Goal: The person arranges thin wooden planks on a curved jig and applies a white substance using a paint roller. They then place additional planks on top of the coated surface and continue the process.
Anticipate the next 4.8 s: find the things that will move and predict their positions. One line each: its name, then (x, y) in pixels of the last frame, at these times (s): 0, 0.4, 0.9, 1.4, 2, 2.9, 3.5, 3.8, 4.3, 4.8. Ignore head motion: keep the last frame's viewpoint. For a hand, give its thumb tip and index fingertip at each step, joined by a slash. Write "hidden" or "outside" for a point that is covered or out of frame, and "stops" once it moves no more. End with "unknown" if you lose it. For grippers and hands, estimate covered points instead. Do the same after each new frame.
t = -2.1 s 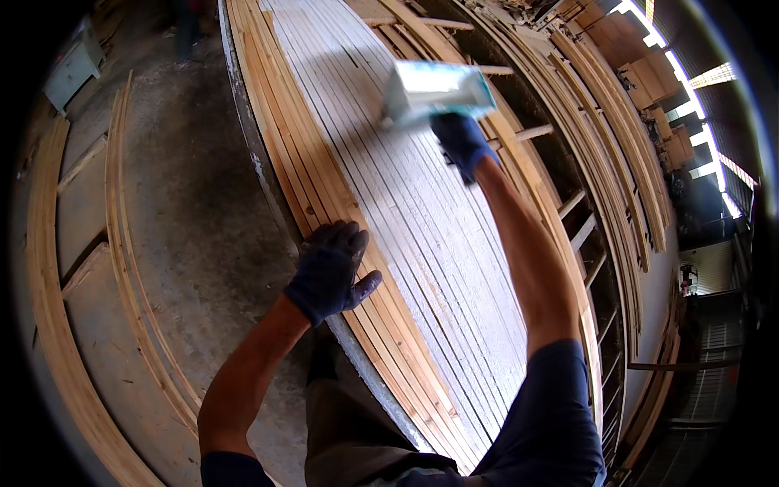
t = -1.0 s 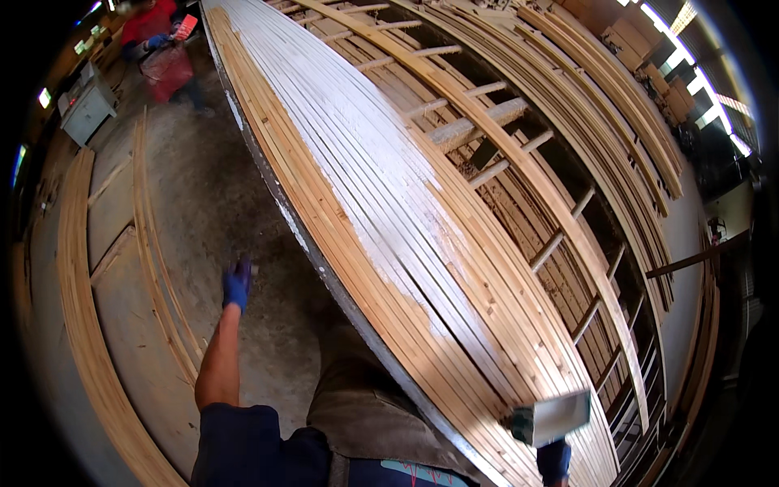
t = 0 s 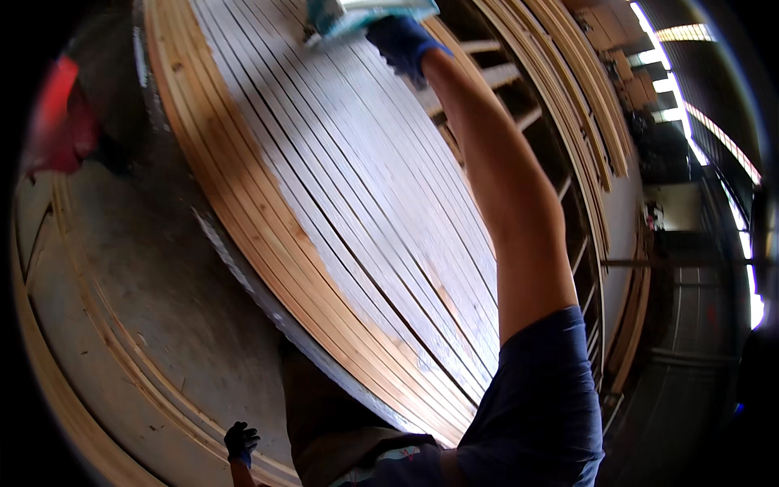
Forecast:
left hand: (238, 421)/(246, 424) (251, 395)/(260, 397) (330, 432)/(330, 428) (329, 453)/(334, 455) (346, 467)/(350, 465) (381, 463)/(382, 460) (355, 472)/(355, 465) (354, 474)/(354, 470) (354, 465)/(359, 464) (398, 471)/(399, 469)
right hand: (371, 33)/(373, 40) (482, 201)/(480, 196) (540, 436)/(538, 432) (535, 433)/(539, 427) (472, 322)/(473, 320) (544, 450)/(545, 446) (542, 339)/(542, 328) (528, 288)/(524, 275) (548, 368)/(546, 362) (555, 434)/(555, 431)

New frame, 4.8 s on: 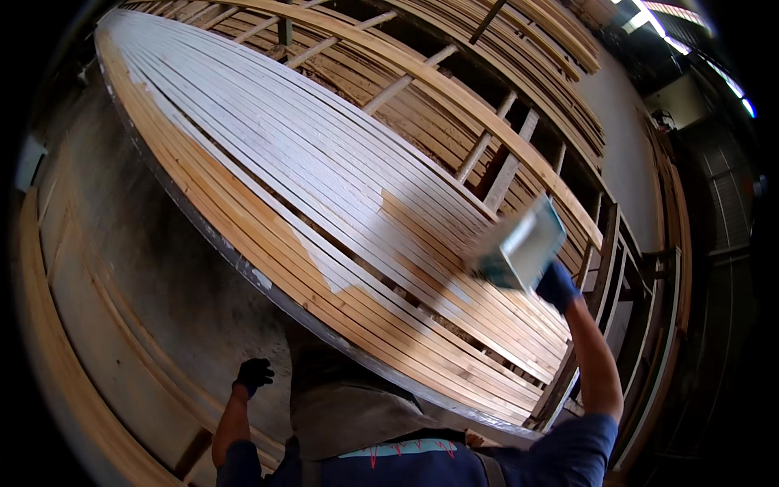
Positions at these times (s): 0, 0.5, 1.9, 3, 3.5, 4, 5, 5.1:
left hand: (260, 356)/(269, 360) (282, 403)/(291, 406) (347, 432)/(353, 432) (369, 445)/(369, 446) (483, 415)/(488, 395) (489, 399)/(494, 379) (484, 414)/(482, 399) (423, 425)/(415, 412)
right hand: (527, 271)/(525, 266) (541, 335)/(545, 333) (599, 360)/(598, 356) (542, 353)/(540, 344) (588, 372)/(588, 365) (582, 361)/(583, 356) (553, 388)/(552, 379) (526, 368)/(527, 357)

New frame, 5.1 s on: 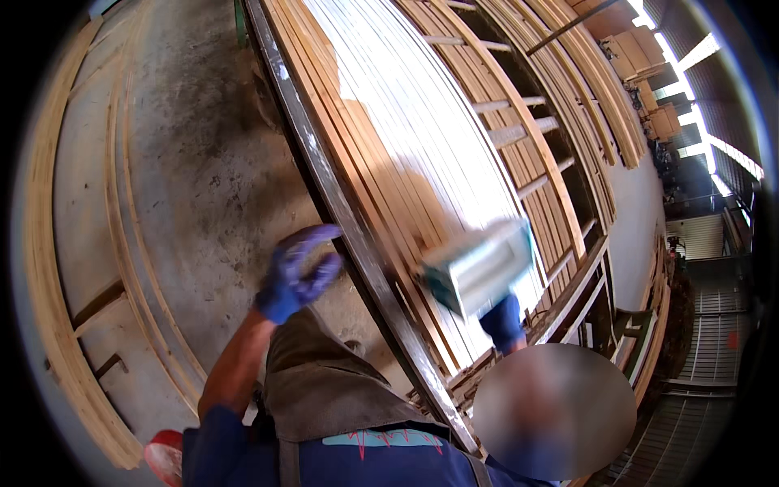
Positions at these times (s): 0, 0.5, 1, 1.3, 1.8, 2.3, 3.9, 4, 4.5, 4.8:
left hand: (336, 258)/(337, 233) (238, 294)/(242, 292) (257, 310)/(258, 313) (260, 321)/(261, 324) (250, 337)/(256, 338) (258, 309)/(261, 311) (160, 157)/(163, 162) (159, 144)/(162, 149) (157, 68)/(159, 74) (146, 74)/(148, 80)
right hand: (474, 298)/(477, 287) (341, 95)/(343, 98) (488, 407)/(487, 404) (515, 375)/(516, 375) (520, 375)/(521, 371) (512, 304)/(511, 300) outside/(302, 1) outside outside outside

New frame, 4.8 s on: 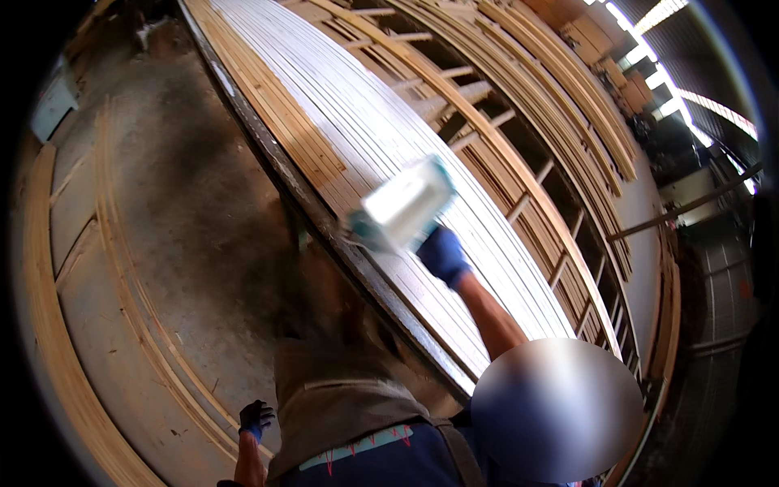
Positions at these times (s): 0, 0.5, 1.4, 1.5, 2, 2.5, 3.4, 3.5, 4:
left hand: (258, 401)/(264, 403) (237, 351)/(244, 355) (229, 356)/(236, 363) (209, 326)/(214, 332) (189, 155)/(193, 159) (195, 51)/(200, 51) (215, 45)/(217, 36) stops
right hand: (416, 239)/(419, 240) (464, 244)/(466, 245) (391, 219)/(394, 220) (364, 181)/(368, 184) (254, 58)/(257, 56) (354, 109)/(351, 114) (258, 15)/(260, 16) (254, 10)/(256, 11) (268, 50)/(272, 53)

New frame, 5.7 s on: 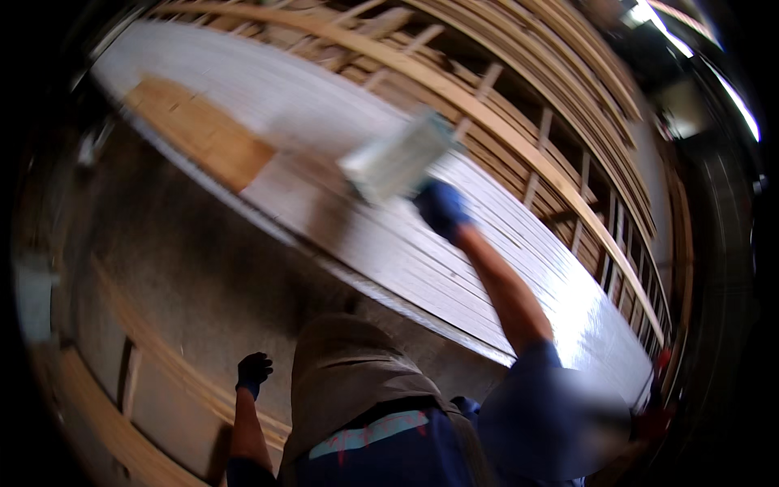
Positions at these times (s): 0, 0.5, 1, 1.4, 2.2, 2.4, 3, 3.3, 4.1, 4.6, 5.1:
left hand: (260, 362)/(265, 360) (267, 369)/(271, 374) (274, 339)/(273, 341) (270, 377)/(275, 380) (190, 335)/(195, 335) (183, 332)/(191, 331) (191, 312)/(198, 316) (179, 300)/(184, 300) (152, 289)/(155, 283) (149, 285)/(150, 288) (127, 255)/(128, 256)
right hand: (410, 198)/(410, 199) (487, 254)/(487, 258) (532, 291)/(530, 297) (491, 291)/(496, 292) (174, 104)/(181, 102) (167, 105)/(175, 103) (450, 216)/(453, 231) (375, 163)/(381, 167) (230, 92)/(240, 91) (261, 189)/(267, 188) (176, 94)/(180, 95)

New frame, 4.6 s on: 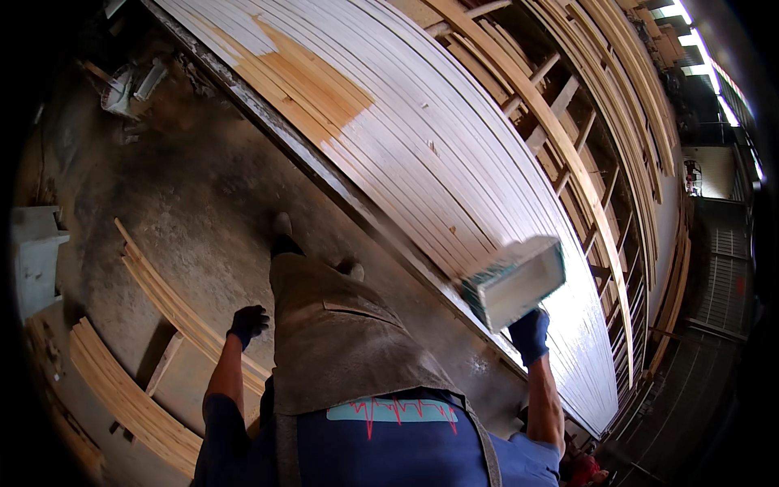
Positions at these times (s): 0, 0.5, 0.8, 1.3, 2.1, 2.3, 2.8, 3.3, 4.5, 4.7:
left hand: (258, 306)/(260, 310) (217, 262)/(221, 265) (224, 270)/(226, 273) (238, 296)/(242, 298) (240, 299)/(244, 305) (248, 315)/(251, 321) (242, 293)/(244, 296) (243, 258)/(244, 261) (284, 118)/(277, 92) (290, 122)/(281, 97)
right hand: (508, 309)/(511, 308) (435, 153)/(438, 156) (494, 194)/(498, 196) (498, 189)/(503, 191) (480, 210)/(484, 208) (487, 225)/(491, 223) (462, 196)/(467, 194) (459, 185)/(470, 184) (511, 221)/(514, 218) (493, 220)/(496, 218)

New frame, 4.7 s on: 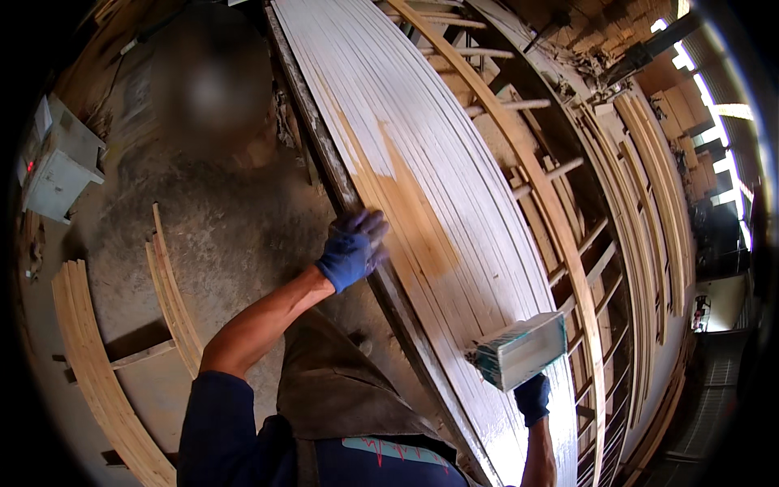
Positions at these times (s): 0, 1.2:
right hand: (513, 374)/(516, 373) (510, 399)/(514, 397)

